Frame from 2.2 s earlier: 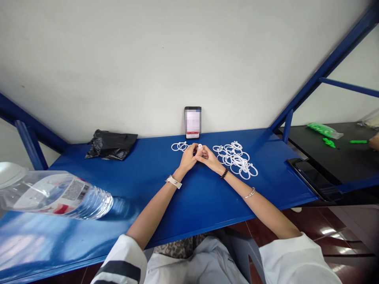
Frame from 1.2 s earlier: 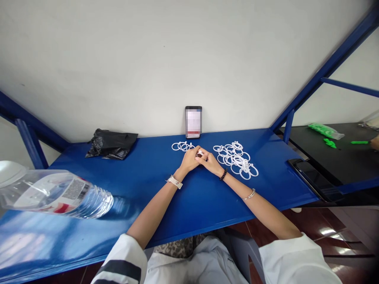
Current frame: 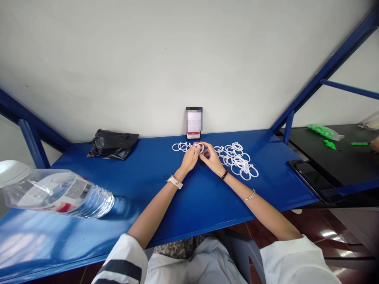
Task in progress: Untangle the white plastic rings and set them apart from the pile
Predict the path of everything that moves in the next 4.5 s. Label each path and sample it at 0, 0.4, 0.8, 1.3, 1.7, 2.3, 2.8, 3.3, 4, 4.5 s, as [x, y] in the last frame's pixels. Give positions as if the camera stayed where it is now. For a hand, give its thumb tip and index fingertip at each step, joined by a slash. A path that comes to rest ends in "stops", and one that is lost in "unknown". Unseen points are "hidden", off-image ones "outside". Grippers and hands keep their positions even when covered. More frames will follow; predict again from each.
left hand: [200, 145]/[203, 146] [199, 145]/[202, 143] [201, 149]/[205, 144] [204, 150]/[202, 141] [207, 151]/[202, 141] [206, 151]/[199, 154] [197, 143]/[198, 158] [201, 143]/[197, 160] [203, 145]/[203, 157] [203, 145]/[203, 155]
right hand: [199, 153]/[200, 144] [202, 152]/[199, 146] [200, 151]/[201, 146] [207, 146]/[206, 145] [207, 147]/[206, 146] [204, 149]/[203, 149] [199, 152]/[198, 148] [194, 161]/[193, 144] [196, 155]/[195, 152] [195, 157]/[195, 148]

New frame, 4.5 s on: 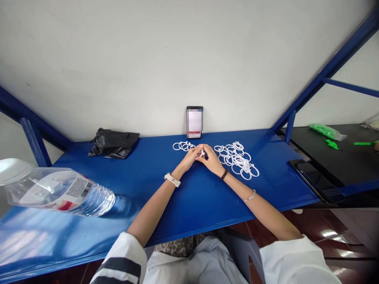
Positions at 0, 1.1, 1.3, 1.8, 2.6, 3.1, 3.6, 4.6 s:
left hand: [203, 144]/[204, 154] [202, 146]/[205, 146] [202, 146]/[204, 145] [206, 152]/[203, 145] [204, 152]/[198, 140] [207, 153]/[205, 144] [207, 154]/[205, 147] [200, 143]/[203, 144]
right hand: [195, 156]/[195, 148] [204, 149]/[204, 140] [202, 150]/[202, 140] [200, 155]/[200, 140] [198, 153]/[201, 147] [200, 153]/[201, 145] [199, 155]/[203, 149] [201, 150]/[201, 143]

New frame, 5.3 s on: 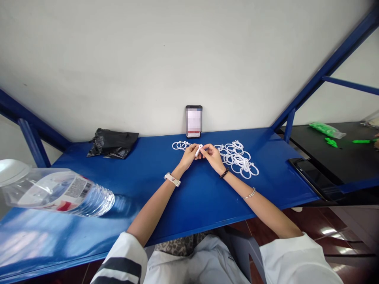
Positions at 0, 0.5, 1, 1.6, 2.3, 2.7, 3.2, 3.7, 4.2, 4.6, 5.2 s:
right hand: [201, 149]/[202, 150] [202, 147]/[202, 147] [204, 146]/[204, 147] [204, 146]/[204, 147] [207, 144]/[205, 143] [207, 144]/[205, 146] [206, 144]/[205, 146] [205, 146]/[205, 146] [205, 146]/[206, 148] [207, 144]/[205, 146] [201, 150]/[202, 147]

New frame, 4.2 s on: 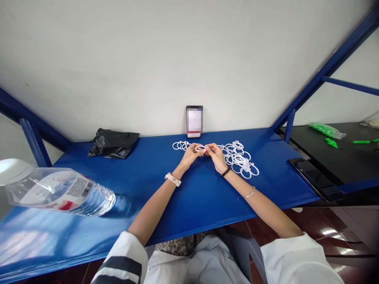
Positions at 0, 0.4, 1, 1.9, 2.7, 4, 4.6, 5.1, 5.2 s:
left hand: [206, 150]/[203, 147] [205, 147]/[204, 145] [201, 143]/[203, 144] [203, 144]/[202, 151] [206, 148]/[206, 152] [209, 152]/[205, 148] [207, 150]/[204, 145] [207, 153]/[201, 144] [207, 154]/[201, 144]
right hand: [205, 146]/[206, 148] [208, 144]/[205, 146] [201, 151]/[202, 147] [203, 148]/[202, 148] [201, 150]/[198, 145] [205, 147]/[203, 146] [209, 144]/[208, 145] [207, 145]/[205, 144] [206, 146]/[204, 144]

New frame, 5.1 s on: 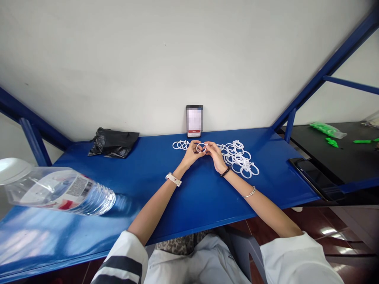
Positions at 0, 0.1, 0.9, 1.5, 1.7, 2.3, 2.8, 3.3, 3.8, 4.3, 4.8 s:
left hand: [207, 153]/[201, 144] [207, 154]/[201, 143] [206, 152]/[201, 142] [206, 154]/[202, 143] [207, 152]/[202, 144] [207, 149]/[204, 146] [206, 146]/[202, 148] [203, 143]/[204, 152] [202, 143]/[204, 150] [205, 146]/[204, 146] [206, 147]/[205, 145]
right hand: [207, 145]/[205, 144] [206, 146]/[204, 144] [205, 147]/[205, 145] [204, 148]/[206, 147] [204, 148]/[206, 147] [205, 147]/[206, 148] [205, 145]/[205, 147] [206, 144]/[205, 148] [203, 148]/[202, 144] [200, 150]/[201, 144] [198, 152]/[206, 141]

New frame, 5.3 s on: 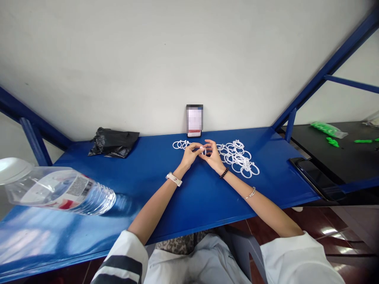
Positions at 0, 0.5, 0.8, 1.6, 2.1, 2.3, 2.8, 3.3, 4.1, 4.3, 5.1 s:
right hand: [199, 154]/[205, 141] [199, 150]/[205, 142] [203, 147]/[205, 142] [205, 146]/[204, 143] [206, 145]/[205, 146] [206, 145]/[206, 146] [210, 143]/[209, 144] stops

